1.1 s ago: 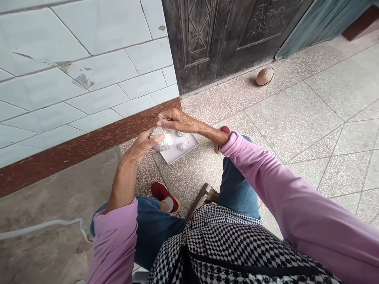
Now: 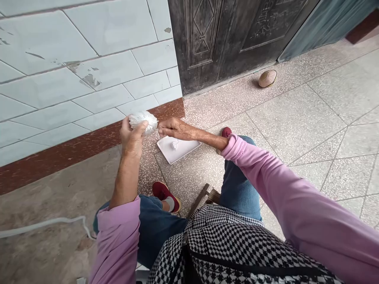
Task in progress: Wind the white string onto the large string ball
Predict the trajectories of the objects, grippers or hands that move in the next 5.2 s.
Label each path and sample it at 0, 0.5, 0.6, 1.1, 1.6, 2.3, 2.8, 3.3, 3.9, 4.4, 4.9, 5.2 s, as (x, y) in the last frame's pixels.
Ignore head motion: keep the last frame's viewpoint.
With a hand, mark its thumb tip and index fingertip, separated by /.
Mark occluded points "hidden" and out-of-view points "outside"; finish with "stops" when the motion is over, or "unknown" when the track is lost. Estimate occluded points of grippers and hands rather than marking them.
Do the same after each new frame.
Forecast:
large white string ball: (144, 122) (165, 131) (168, 133) (165, 130) (160, 125) (135, 123) (53, 146) (96, 134) (135, 124) (161, 131) (166, 134) (150, 124)
left hand: (148, 121)/(137, 119) (166, 127)/(166, 126) (170, 131)/(169, 130) (165, 133)/(164, 117) (161, 124)/(161, 114) (130, 115)/(124, 118) (58, 122)/(52, 127) (92, 129)/(85, 129) (133, 119)/(130, 119) (166, 133)/(160, 124) (164, 135)/(164, 123) (142, 119)/(146, 117)
right hand: (156, 132)/(163, 138) (153, 114)/(168, 123) (152, 116)/(169, 122) (152, 110)/(171, 120) (158, 118)/(170, 122) (161, 126)/(167, 133) (210, 101)/(210, 106) (199, 110)/(195, 113) (149, 134)/(156, 141) (148, 115)/(165, 123) (146, 115)/(163, 119) (160, 123)/(166, 125)

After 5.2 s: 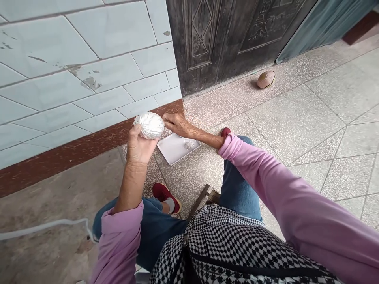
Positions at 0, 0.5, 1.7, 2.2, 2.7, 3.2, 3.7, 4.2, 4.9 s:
large white string ball: (150, 125) (149, 125) (151, 126) (161, 128) (157, 131) (151, 128) (167, 136) (169, 137) (148, 129)
left hand: (142, 120)/(146, 118) (152, 123)/(141, 120) (137, 120)/(147, 116) (166, 131)/(158, 120) (160, 131)/(152, 123) (155, 127)/(144, 121) (170, 139)/(166, 127) (171, 140)/(168, 125) (151, 126)/(143, 126)
right hand: (160, 124)/(166, 126) (156, 136)/(164, 140) (164, 126)/(170, 130) (172, 130)/(172, 133) (170, 130)/(169, 136) (163, 139)/(167, 144) (158, 121)/(170, 126) (153, 120)/(169, 124) (155, 137)/(164, 142)

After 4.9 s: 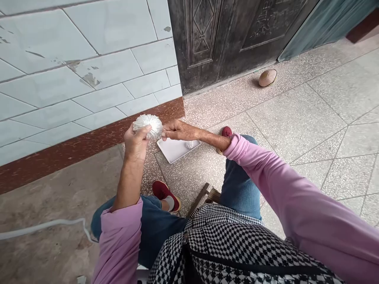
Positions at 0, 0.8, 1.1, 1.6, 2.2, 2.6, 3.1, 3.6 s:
large white string ball: (148, 127) (171, 139) (164, 136) (142, 124) (137, 120) (123, 117) (133, 123) (130, 119)
left hand: (151, 124)/(143, 124) (174, 145)/(173, 131) (162, 138)/(165, 121) (123, 119)/(138, 117) (123, 119)/(128, 115) (113, 115)/(118, 113) (111, 120)/(132, 114) (120, 117)/(127, 115)
right hand: (155, 135)/(164, 141) (150, 121)/(168, 123) (151, 119)/(166, 122) (157, 121)/(163, 127) (167, 119)/(166, 121) (153, 136)/(152, 139) (166, 135)/(167, 139) (169, 109)/(164, 108)

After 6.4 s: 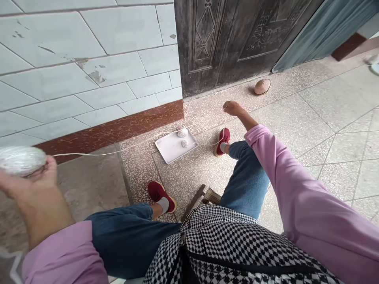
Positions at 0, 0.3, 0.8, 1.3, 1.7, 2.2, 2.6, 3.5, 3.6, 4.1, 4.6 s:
large white string ball: (21, 160) (110, 116) (140, 111) (151, 120) (163, 125) (153, 117) (144, 114) (166, 127) (163, 124) (143, 115) (156, 121)
left hand: (10, 145)/(26, 145) (96, 110)/(101, 115) (135, 105)/(130, 110) (161, 124)/(150, 114) (165, 125)/(162, 115) (151, 118)/(150, 112) (148, 114)/(135, 109) (168, 132)/(163, 112) (164, 129)/(162, 113) (145, 114)/(138, 113) (164, 126)/(153, 115)
right hand: (224, 109)/(221, 111) (178, 111)/(174, 113) (153, 126)/(156, 131) (152, 112)/(160, 121) (155, 104)/(167, 113) (159, 117)/(164, 121) (159, 127)/(162, 133) (155, 109)/(165, 114) (156, 111)/(164, 114) (154, 130)/(159, 136) (153, 113)/(164, 121)

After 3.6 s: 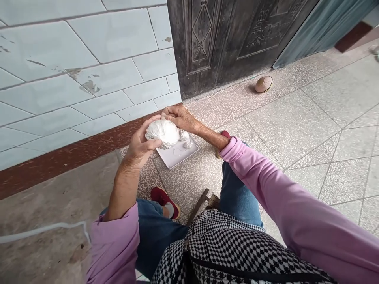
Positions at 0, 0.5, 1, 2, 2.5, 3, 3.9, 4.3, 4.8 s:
large white string ball: (162, 133) (141, 124) (155, 129) (157, 129) (141, 126) (157, 130) (125, 130) (73, 128) (136, 124)
left hand: (163, 140)/(160, 121) (142, 124)/(135, 122) (163, 134)/(152, 123) (154, 131)/(154, 124) (131, 117)/(134, 120) (161, 129)/(153, 123) (95, 126)/(134, 113) (29, 126)/(66, 120) (123, 119)/(130, 122)
right hand: (154, 118)/(163, 121) (153, 138)/(159, 144) (151, 122)/(163, 129) (150, 118)/(165, 121) (157, 137)/(163, 141) (151, 116)/(164, 126) (156, 112)/(168, 118) (184, 116)/(192, 116) (156, 122)/(152, 121)

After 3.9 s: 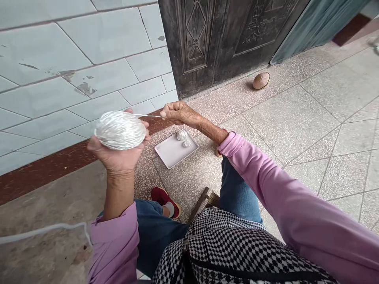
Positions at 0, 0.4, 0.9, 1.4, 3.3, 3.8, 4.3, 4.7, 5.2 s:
large white string ball: (121, 130) (69, 130) (132, 125) (139, 126) hidden hidden (32, 174) (142, 130) (159, 121)
left hand: (89, 127)/(129, 113) (23, 129)/(61, 123) (118, 120)/(127, 123) (131, 123)/(131, 126) unknown
right hand: (152, 112)/(164, 117) (182, 115)/(189, 115) (153, 121)/(149, 121) (156, 133)/(160, 137) (183, 116)/(190, 116) (196, 99)/(202, 102) (207, 106)/(201, 107) (161, 126)/(153, 125) (167, 132)/(164, 125)

